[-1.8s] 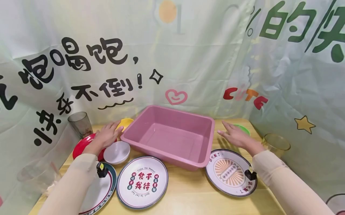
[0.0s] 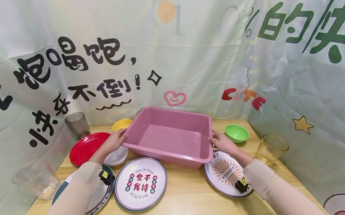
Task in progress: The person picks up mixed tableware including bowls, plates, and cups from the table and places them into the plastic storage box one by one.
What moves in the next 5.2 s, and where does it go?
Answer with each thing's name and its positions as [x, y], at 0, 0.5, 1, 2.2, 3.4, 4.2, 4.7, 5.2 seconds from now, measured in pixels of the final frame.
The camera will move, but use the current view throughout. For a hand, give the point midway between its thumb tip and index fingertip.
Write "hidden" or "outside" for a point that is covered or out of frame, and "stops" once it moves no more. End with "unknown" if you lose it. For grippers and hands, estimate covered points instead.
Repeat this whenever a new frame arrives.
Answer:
left hand: [129, 132] [129, 135] [130, 137] [130, 141] [140, 140] [134, 133] [132, 134] [131, 134]
right hand: [212, 133] [213, 132] [212, 129] [211, 126] [232, 143] [244, 160] [246, 161] [246, 163]

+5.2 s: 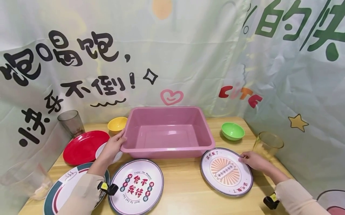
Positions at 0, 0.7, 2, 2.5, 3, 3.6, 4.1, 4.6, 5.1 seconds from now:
white plate with orange sunburst: [226, 171] [230, 167] [243, 135] [234, 125] [217, 122] [197, 124] [184, 125] [177, 125] [171, 122]
left hand: [127, 133] [127, 133] [129, 134] [129, 134] [135, 127] [152, 122] [158, 121] [158, 121] [152, 118]
right hand: [243, 161] [248, 154] [268, 123] [260, 114] [244, 113] [223, 116] [208, 117] [200, 117] [192, 115]

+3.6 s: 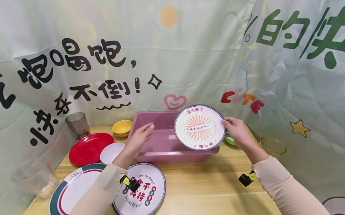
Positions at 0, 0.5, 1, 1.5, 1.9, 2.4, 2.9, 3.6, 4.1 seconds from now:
white plate with orange sunburst: [199, 128] [187, 129] [180, 128] [174, 125] [169, 122] [165, 119] [162, 118] [159, 118] [160, 126]
left hand: [156, 125] [161, 124] [161, 124] [155, 121] [151, 118] [149, 113] [147, 112] [145, 112] [144, 121]
right hand: [225, 120] [210, 121] [202, 121] [195, 118] [189, 117] [184, 116] [181, 117] [179, 120] [180, 129]

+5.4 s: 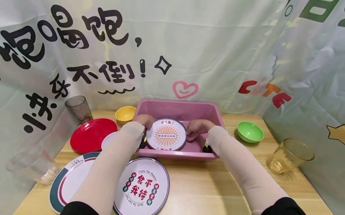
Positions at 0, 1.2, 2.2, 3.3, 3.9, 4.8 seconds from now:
left hand: [151, 128] [157, 123] [157, 118] [125, 138] [119, 153] [128, 166]
right hand: [189, 135] [194, 122] [213, 115] [232, 127] [230, 133] [228, 133]

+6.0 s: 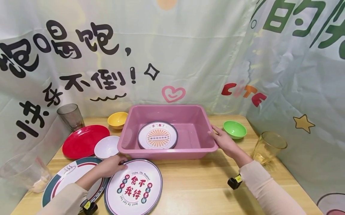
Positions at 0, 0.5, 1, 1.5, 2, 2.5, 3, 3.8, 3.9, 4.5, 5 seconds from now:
white plate with large red Chinese characters: [134, 188] [133, 187] [133, 187] [132, 187] [130, 187] [126, 188] [125, 186] [126, 179] [126, 178] [130, 170] [134, 159]
left hand: [130, 167] [129, 167] [126, 165] [126, 164] [123, 164] [120, 165] [117, 163] [114, 156] [114, 155] [115, 148] [118, 140]

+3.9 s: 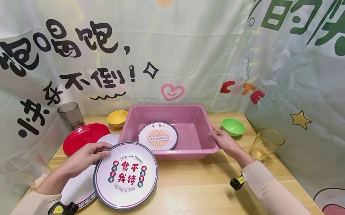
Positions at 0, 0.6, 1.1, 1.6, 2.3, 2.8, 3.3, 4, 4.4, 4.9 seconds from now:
white plate with large red Chinese characters: [126, 174] [129, 167] [134, 156] [139, 147] [150, 132] [154, 125] [158, 121] [159, 117] stops
left hand: [114, 152] [114, 145] [117, 138] [121, 131] [130, 120] [135, 116] [139, 112] [141, 110] [142, 110] [144, 109]
right hand: [213, 129] [215, 132] [215, 126] [208, 121] [191, 122] [184, 120] [184, 118] [183, 114] stops

